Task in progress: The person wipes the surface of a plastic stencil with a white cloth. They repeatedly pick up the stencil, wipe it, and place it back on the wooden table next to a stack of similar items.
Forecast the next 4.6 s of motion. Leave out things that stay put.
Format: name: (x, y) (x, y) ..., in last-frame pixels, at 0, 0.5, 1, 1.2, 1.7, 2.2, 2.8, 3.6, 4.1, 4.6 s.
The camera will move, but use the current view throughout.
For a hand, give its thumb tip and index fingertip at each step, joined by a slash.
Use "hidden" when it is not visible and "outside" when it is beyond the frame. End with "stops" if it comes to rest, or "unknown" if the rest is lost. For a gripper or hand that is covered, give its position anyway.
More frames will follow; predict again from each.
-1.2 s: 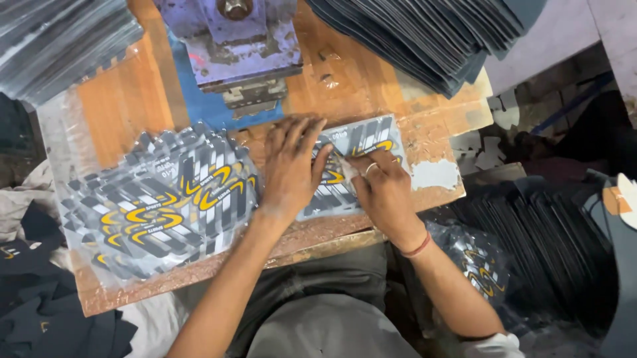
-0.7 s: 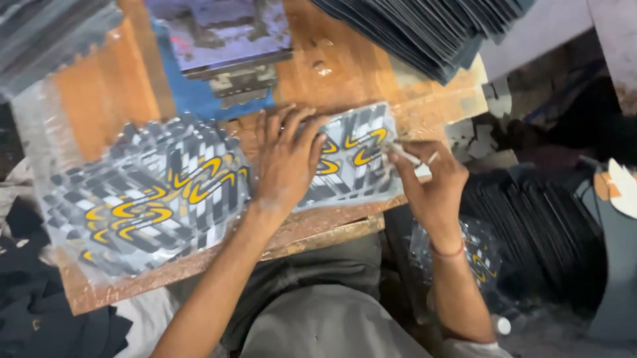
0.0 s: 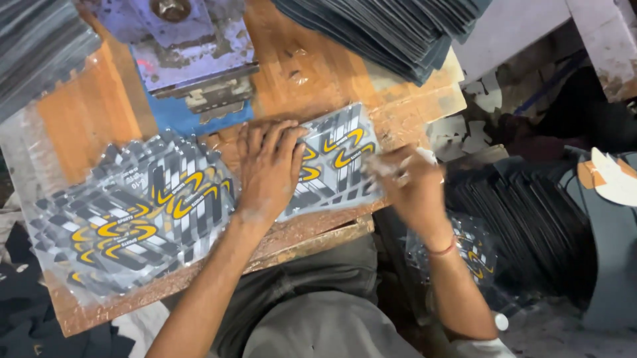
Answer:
white cloth: (383, 169) (430, 141) (421, 156) (428, 161) (411, 183) (369, 160) (324, 118) (416, 197) (410, 194) (401, 209)
plastic stencil with black and yellow print: (317, 164) (320, 164) (329, 244) (322, 245) (158, 215) (142, 221) (142, 221) (142, 221) hidden hidden
plastic stencil with black and yellow print: hidden hidden (317, 168) (317, 168) (317, 168) (317, 168) (317, 168) (314, 179) (157, 215) (136, 219)
left hand: (302, 150)/(302, 133) (303, 153)/(301, 146) (305, 227)/(308, 217) (301, 238)/(316, 224) (165, 190)/(142, 152) (305, 148)/(296, 121) (302, 148)/(297, 128) (265, 170)/(267, 161) (183, 186)/(164, 144) (304, 160)/(289, 129)
right hand: (384, 166)/(381, 153) (423, 144)/(430, 141) (423, 152)/(421, 150) (429, 160)/(429, 158) (414, 180)/(415, 175) (369, 166)/(369, 154) (335, 129)/(343, 129) (416, 197)/(424, 201) (411, 197)/(414, 190) (402, 211)/(406, 201)

